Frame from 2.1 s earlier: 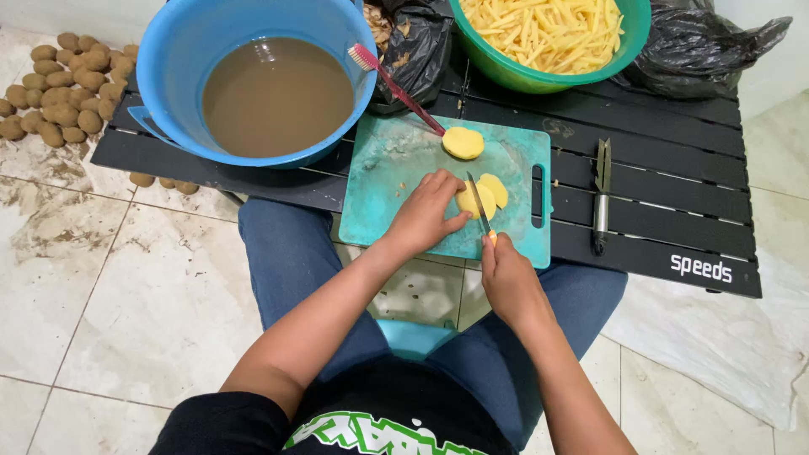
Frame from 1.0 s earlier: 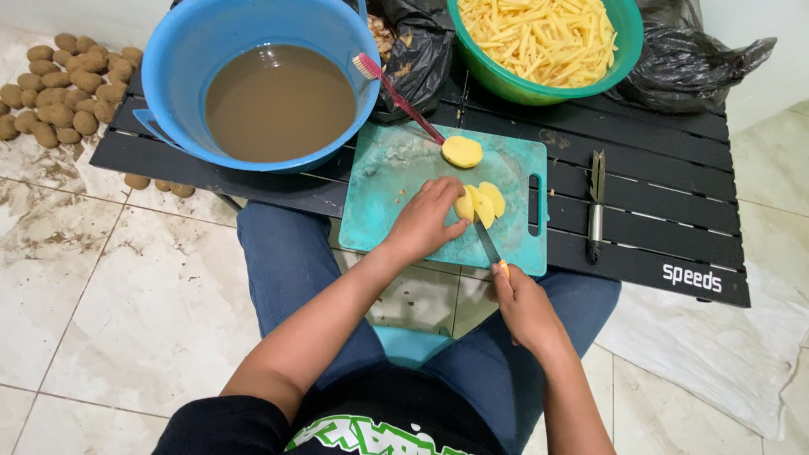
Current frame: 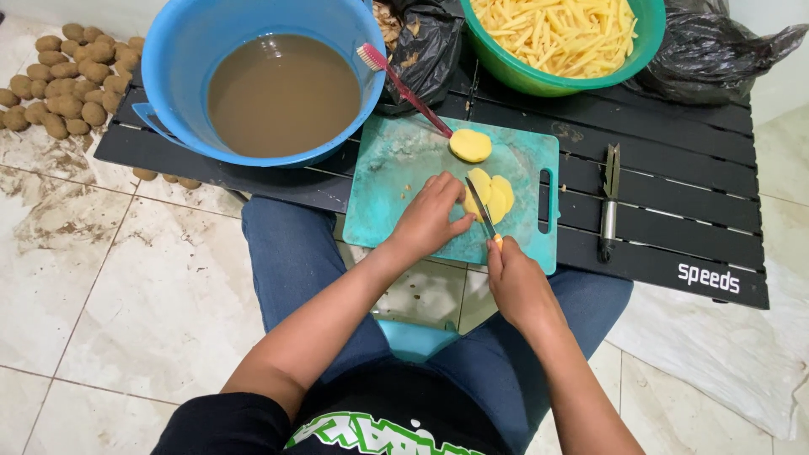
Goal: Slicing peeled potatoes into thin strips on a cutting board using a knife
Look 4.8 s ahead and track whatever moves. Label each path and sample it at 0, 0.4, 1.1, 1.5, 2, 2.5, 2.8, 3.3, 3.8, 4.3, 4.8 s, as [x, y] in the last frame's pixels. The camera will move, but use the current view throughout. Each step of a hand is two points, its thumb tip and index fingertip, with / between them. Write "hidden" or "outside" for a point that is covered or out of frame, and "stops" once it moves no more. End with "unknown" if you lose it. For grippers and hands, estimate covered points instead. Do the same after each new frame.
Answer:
knife with orange handle: [493, 231] [492, 234] [504, 262] [520, 275] [503, 242] [439, 224] [437, 225] [450, 217] [442, 231] stops
small peeled potato chunk: [466, 202] [466, 204] [472, 211] [473, 212] [452, 190] [422, 191] [421, 193] [420, 206] [425, 203] [424, 213] [430, 205]
left hand: [470, 222]/[461, 201] [453, 209]/[473, 184] [460, 216]/[483, 194] [461, 219]/[473, 207] [456, 199]/[464, 184] [410, 203]/[418, 189] [410, 204]/[417, 191] [412, 207]/[421, 200] [412, 210]/[425, 197] [416, 212]/[414, 212] [416, 209]/[411, 210]
right hand: [490, 244]/[498, 265] [489, 246]/[496, 262] [503, 271]/[508, 301] [524, 288]/[525, 310] [511, 257]/[505, 250] [434, 238]/[449, 205] [428, 238]/[446, 199] [441, 231]/[450, 193] [433, 241]/[439, 198] [437, 239]/[439, 207] [436, 247]/[441, 207]

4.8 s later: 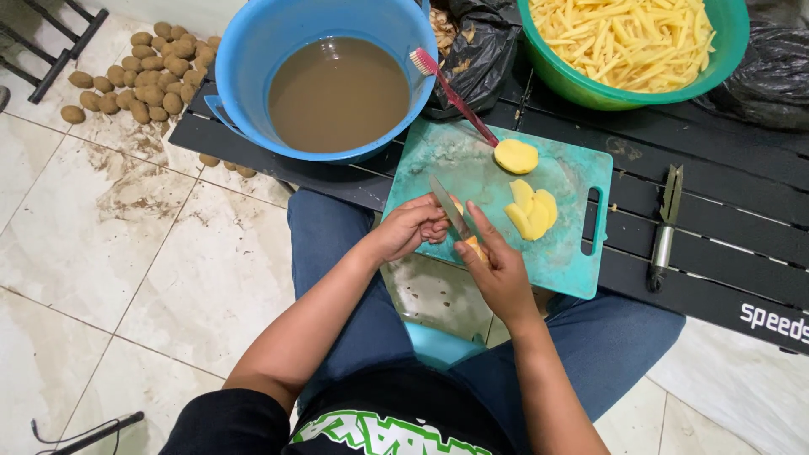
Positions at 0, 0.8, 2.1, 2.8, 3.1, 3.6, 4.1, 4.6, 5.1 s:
knife with orange handle: [466, 235] [532, 224] [474, 238] [473, 239] [472, 236] [477, 234] [475, 232] [487, 217] [491, 219]
small peeled potato chunk: [456, 207] [450, 212] hidden [463, 212] [466, 212] [468, 211] [462, 204] [431, 154] [398, 107]
left hand: [442, 210]/[436, 211] [451, 220]/[454, 202] [463, 228]/[446, 233] [454, 217]/[450, 224] [451, 217]/[451, 223] [449, 212]/[452, 219] [444, 200]/[446, 205] [426, 166]/[428, 155] [356, 88]/[357, 88]
right hand: [457, 251]/[467, 210] [539, 221]/[554, 187] [465, 248]/[471, 207] [461, 251]/[475, 204] [461, 247]/[474, 201] [463, 249]/[480, 203] [459, 246]/[478, 202] [479, 232]/[509, 194] [484, 236]/[512, 199]

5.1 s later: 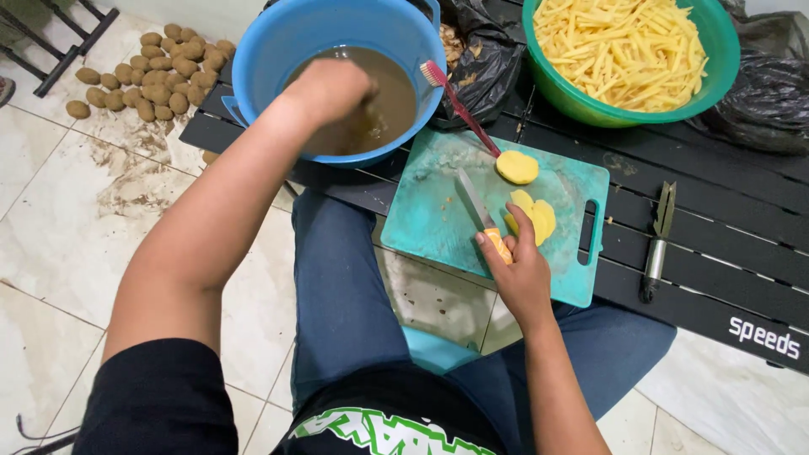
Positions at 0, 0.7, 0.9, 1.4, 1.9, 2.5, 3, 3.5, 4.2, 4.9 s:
knife with orange handle: [489, 227] [490, 225] [485, 225] [477, 256] [534, 273] [562, 242] [537, 262] [525, 248] [533, 259] [534, 246]
small peeled potato chunk: [405, 116] [367, 60] [357, 114] [412, 52] [465, 122] [490, 222] [498, 225] stops
wedge-shaped potato slice: [514, 224] [514, 224] [514, 224] [514, 224] [514, 224] [541, 199] stops
overlapping potato slices: [540, 216] [540, 216] [540, 216] [540, 216] [540, 216] [557, 198] stops
left hand: [364, 97]/[365, 97] [356, 54]/[356, 50] [350, 114]/[353, 104] [400, 53]/[393, 47] [453, 127]/[453, 120] [484, 217]/[483, 212] [491, 240]/[494, 220] stops
right hand: [482, 243]/[510, 209] [483, 239]/[509, 208] [475, 242]/[505, 208] [469, 269]/[495, 233] [536, 286]/[540, 294] [562, 251]/[569, 257] [539, 278]/[544, 257] [523, 259]/[519, 235] [537, 273]/[527, 252] [539, 257]/[527, 239]

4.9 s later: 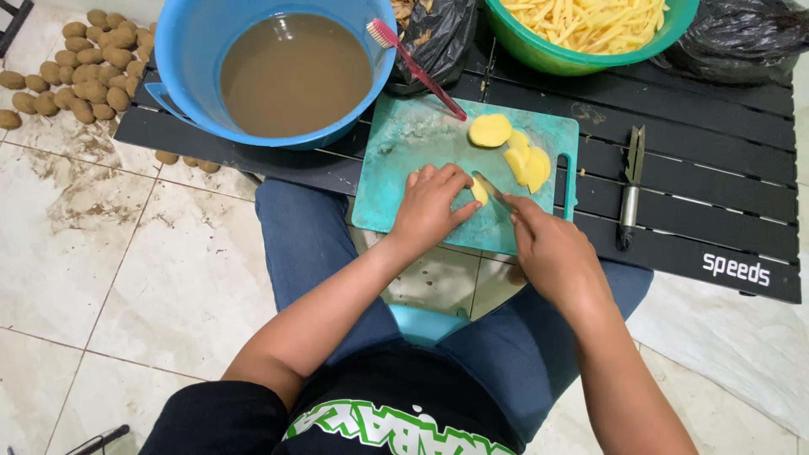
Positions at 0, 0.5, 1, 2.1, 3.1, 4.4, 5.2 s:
knife with orange handle: [513, 211] [518, 228] [515, 214] [523, 242] [501, 222] [506, 234] [538, 227]
right hand: [519, 222]/[506, 205] [528, 245]/[517, 228] [520, 227]/[510, 206] [533, 262]/[521, 242] [507, 239]/[496, 209] [516, 254]/[504, 233] [556, 229]/[533, 215]

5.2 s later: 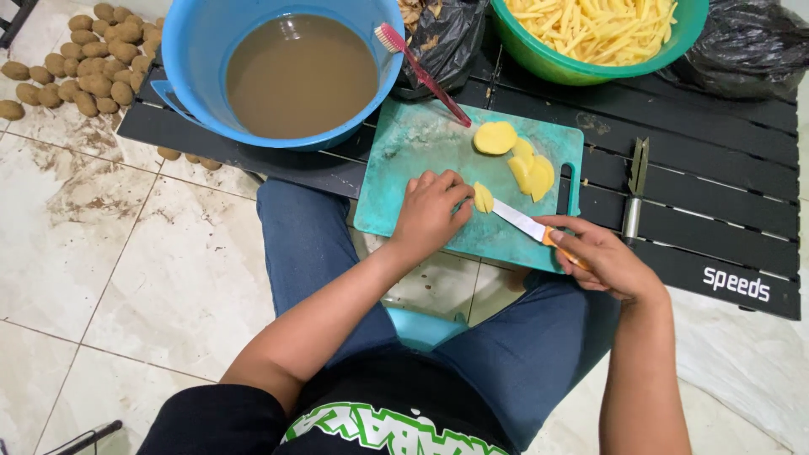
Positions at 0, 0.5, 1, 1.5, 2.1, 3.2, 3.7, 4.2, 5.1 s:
knife with orange handle: [541, 233] [530, 230] [536, 240] [585, 266] [588, 269] [585, 269] [541, 258] [544, 252] [560, 237]
small peeled potato chunk: [483, 197] [483, 198] [495, 196] [505, 203] [509, 206] [502, 201] [499, 200] [499, 191] [610, 31]
left hand: [469, 205]/[470, 196] [487, 214]/[485, 183] [484, 215]/[491, 193] [494, 206]/[502, 200] [496, 212]/[513, 194] [491, 207]/[497, 199] [491, 207]/[491, 194] [495, 200]/[496, 189] [596, 35]/[615, 30]
right hand: [559, 235]/[536, 220] [542, 229]/[526, 214] [552, 239]/[534, 226] [604, 274]/[582, 254] [603, 278]/[584, 255] [599, 276]/[581, 255] [556, 264]/[541, 241] [561, 261]/[544, 235] [575, 245]/[557, 223]

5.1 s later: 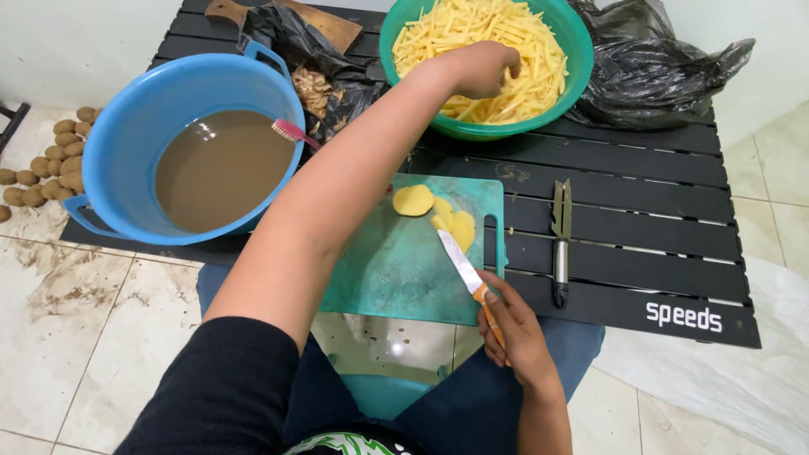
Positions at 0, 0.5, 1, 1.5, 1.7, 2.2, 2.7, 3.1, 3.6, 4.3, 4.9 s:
knife with orange handle: [478, 288] [478, 288] [478, 284] [495, 282] [500, 286] [442, 285] [399, 283] [399, 277] [410, 254] [398, 280] [395, 263]
wedge-shaped potato slice: [442, 226] [442, 226] [442, 226] [442, 226] [441, 235] [396, 250] [382, 242] [380, 245] [376, 249] [382, 238] [375, 252]
left hand: [493, 84]/[511, 76] [485, 94]/[490, 98] [503, 80]/[497, 78] [447, 209]/[447, 201] [432, 230]/[433, 225] [392, 246]/[397, 239] [379, 244]/[383, 230] [376, 245]/[380, 235] [371, 246]/[382, 238] [375, 241]/[382, 229] [374, 248]/[382, 240]
right hand: [490, 297]/[476, 273] [490, 295]/[477, 271] [491, 294]/[477, 269] [508, 292]/[503, 270] [513, 297]/[509, 275] [445, 300]/[446, 272] [393, 300]/[409, 267] [394, 295]/[413, 263] [403, 270]/[426, 238] [395, 300]/[419, 266] [391, 281]/[414, 250]

